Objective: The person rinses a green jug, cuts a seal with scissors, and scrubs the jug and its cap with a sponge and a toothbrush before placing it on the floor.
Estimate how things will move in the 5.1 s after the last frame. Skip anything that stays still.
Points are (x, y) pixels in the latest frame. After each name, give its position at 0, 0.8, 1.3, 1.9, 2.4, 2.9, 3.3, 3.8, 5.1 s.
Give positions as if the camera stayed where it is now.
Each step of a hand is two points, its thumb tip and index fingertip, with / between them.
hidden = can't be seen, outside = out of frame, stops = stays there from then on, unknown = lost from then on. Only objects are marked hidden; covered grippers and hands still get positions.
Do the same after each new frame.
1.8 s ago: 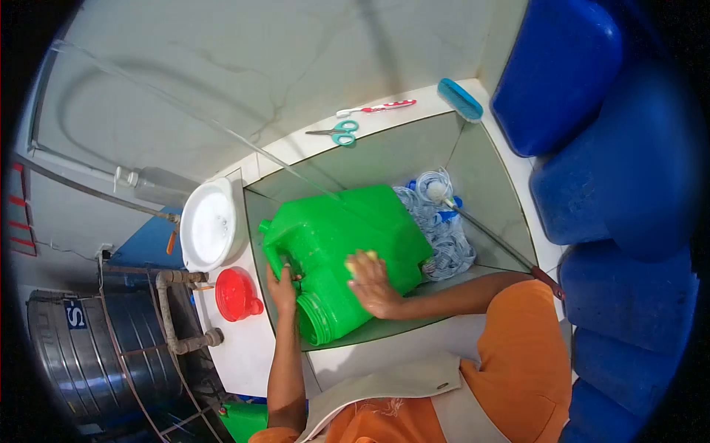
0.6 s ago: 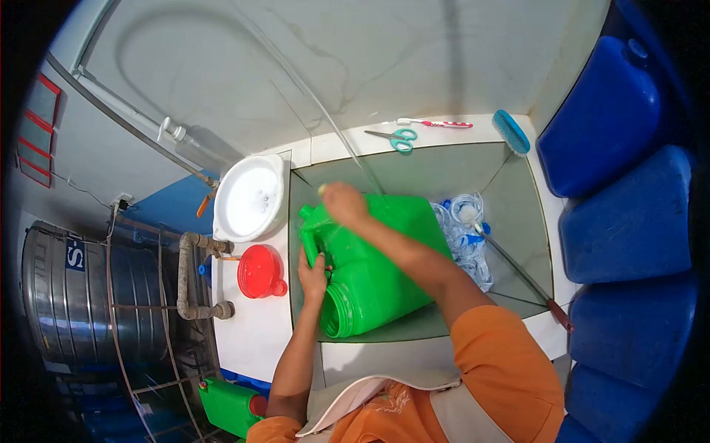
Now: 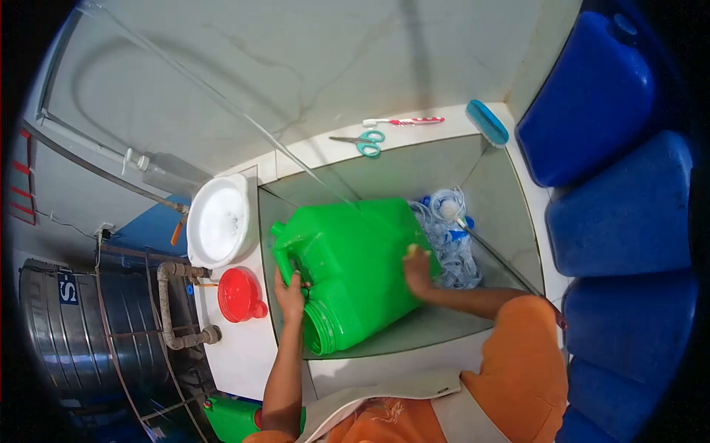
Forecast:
large green plastic jug: (349, 269) (350, 271) (364, 273) (391, 282) (372, 272) (354, 271) (362, 256) (366, 277) outside
yellow sponge: (414, 251) (362, 209) (357, 214) (390, 227) (376, 228) (330, 208) (411, 225) (313, 178) hidden
left hand: (298, 269)/(288, 257) (297, 271)/(286, 259) (312, 274)/(305, 253) (343, 316)/(336, 305) (326, 283)/(328, 268) (313, 287)/(303, 272) (332, 275)/(319, 263) (345, 262)/(328, 251) outside
right hand: (402, 250)/(409, 242) (361, 222)/(363, 210) (356, 235)/(361, 208) (405, 225)/(400, 226) (384, 232)/(377, 231) (340, 219)/(339, 207) (402, 229)/(408, 217) (329, 183)/(331, 171) (400, 313)/(400, 304)

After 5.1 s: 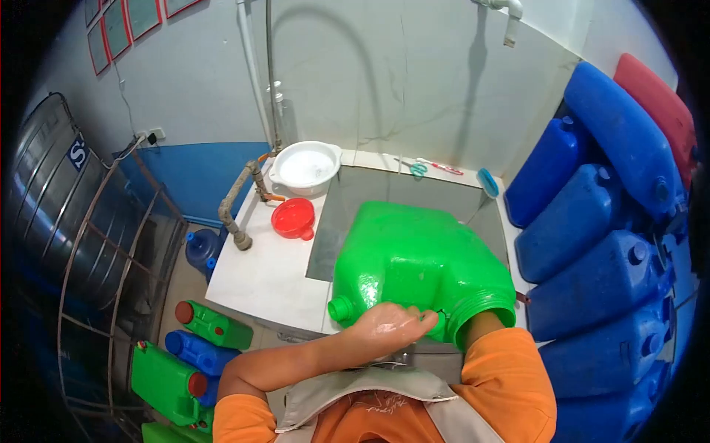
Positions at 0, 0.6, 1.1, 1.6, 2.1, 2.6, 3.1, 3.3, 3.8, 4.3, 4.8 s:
large green plastic jug: (419, 271) (421, 265) (422, 257) (425, 258) (421, 252) (415, 254) (416, 256) (404, 260) (417, 233) (398, 229) (388, 225)
yellow sponge: hidden hidden hidden hidden (451, 283) (454, 249) (368, 231) (441, 207) (475, 224) (329, 164) (313, 165)
left hand: (409, 324)/(418, 316) (415, 314)/(422, 307) (429, 272)/(430, 269) (426, 277)/(427, 274) (415, 281)/(413, 281) (414, 281)/(411, 281) (396, 301)/(396, 300) (365, 301)/(367, 296) (372, 241)/(366, 234) (378, 229)/(372, 224) (369, 217)/(366, 219)
right hand: (415, 263)/(414, 261) (415, 258)/(414, 256) (443, 267)/(443, 265) (451, 283)/(447, 283) (460, 286)/(457, 284) (456, 258)/(451, 250) (388, 236)/(384, 223) (437, 208)/(432, 209) (478, 220)/(474, 215) (346, 151)/(345, 147) (393, 163)/(392, 165)

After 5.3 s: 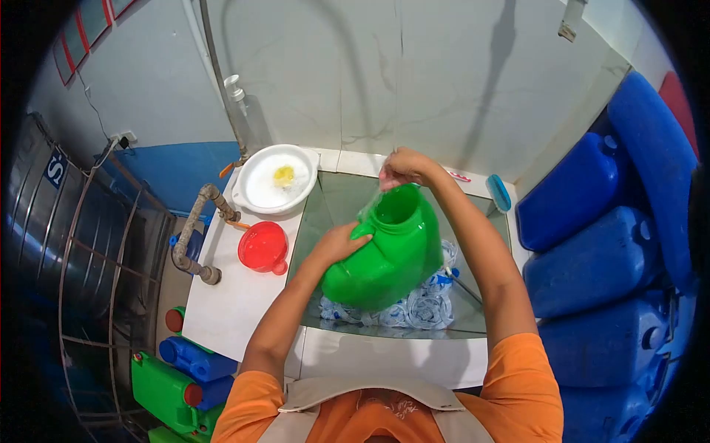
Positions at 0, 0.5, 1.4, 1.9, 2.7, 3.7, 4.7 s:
large green plastic jug: (386, 253) (395, 243) (385, 268) (388, 272) (284, 259) (289, 264) (303, 267)
teal-handled scissors: hidden hidden (409, 172) (375, 212) (484, 235) (469, 249) (444, 219)
left hand: (367, 233)/(359, 221) (399, 213)/(396, 195) (351, 277)/(346, 265) (356, 280)/(350, 273) (175, 255)/(161, 237) (176, 262)/(165, 256) (176, 275)/(170, 281)
right hand: (385, 168)/(382, 174) (380, 159)/(378, 166) (418, 175)/(420, 174) (387, 211)/(388, 206) (495, 242)/(496, 225) (478, 254)/(484, 239) (436, 231)/(437, 226)

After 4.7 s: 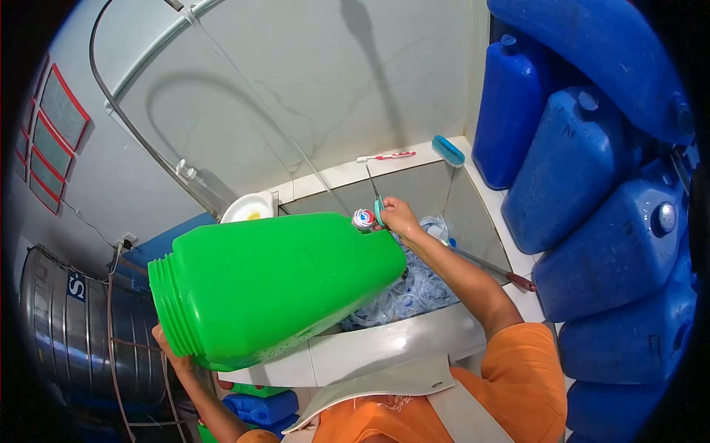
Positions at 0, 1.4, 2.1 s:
teal-handled scissors: (377, 200) (398, 220) (382, 212)
left hand: (180, 320)/(179, 326) (175, 314)/(173, 323) (180, 305)/(176, 309)
right hand: (376, 214)/(376, 209) (418, 223)/(414, 208) (383, 226)/(385, 215)

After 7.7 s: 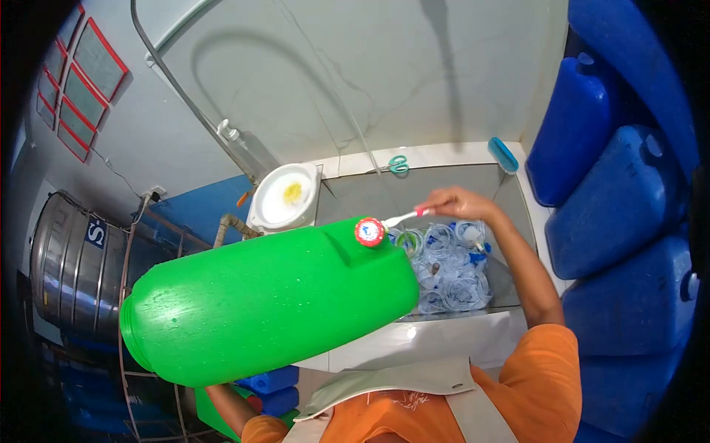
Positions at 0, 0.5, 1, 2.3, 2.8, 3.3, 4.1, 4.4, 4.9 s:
large green plastic jug: hidden hidden (281, 262) (319, 254) (304, 262) (312, 260) (373, 239) (392, 241) (383, 240)
red and white toothbrush: (417, 214) (397, 236) (437, 211) (440, 143) stops
blue scrub brush: (503, 155) (503, 155) (503, 155) (398, 165) hidden hidden (496, 143) (499, 155) (499, 155)
right hand: (426, 211)/(412, 206) (422, 230)/(407, 224) (449, 215)/(437, 203) (388, 155)/(384, 155) (394, 209)/(385, 214) (395, 217)/(388, 210) (490, 142)/(496, 130) (377, 155)/(379, 161) (365, 162)/(362, 169)

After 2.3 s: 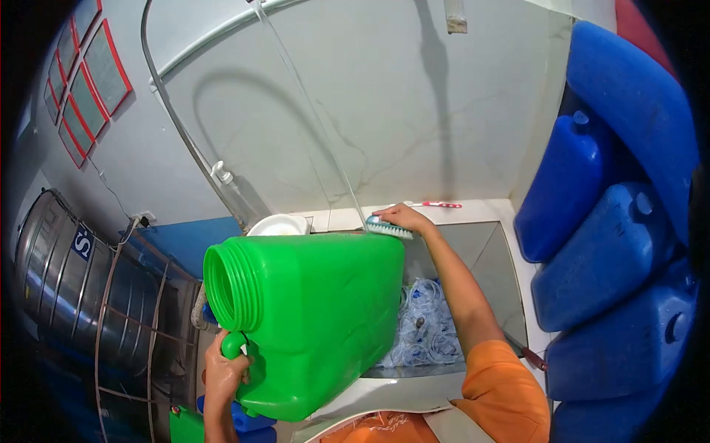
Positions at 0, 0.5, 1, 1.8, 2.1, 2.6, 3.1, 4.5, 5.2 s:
large green plastic jug: (307, 316) (292, 321) (300, 319) (360, 300) (378, 301) (370, 300) (384, 284) (374, 291) (375, 292)
blue scrub brush: (388, 227) hidden hidden (486, 202) (488, 214) stops
left hand: (247, 357)/(243, 328) (230, 372)/(226, 354) (236, 364)/(234, 346) (319, 319)/(316, 290) (359, 304)/(348, 279) (353, 290)/(351, 272) (382, 261)/(373, 243) (363, 270)/(354, 279) (363, 251)/(359, 265)
right hand: (379, 216)/(374, 215) (382, 267)/(372, 271) (383, 276)/(376, 269) (480, 201)/(487, 189) (368, 216)/(369, 222) (356, 223)/(353, 229) (353, 219)/(352, 225) (380, 211)/(377, 210) (352, 219)/(350, 221)

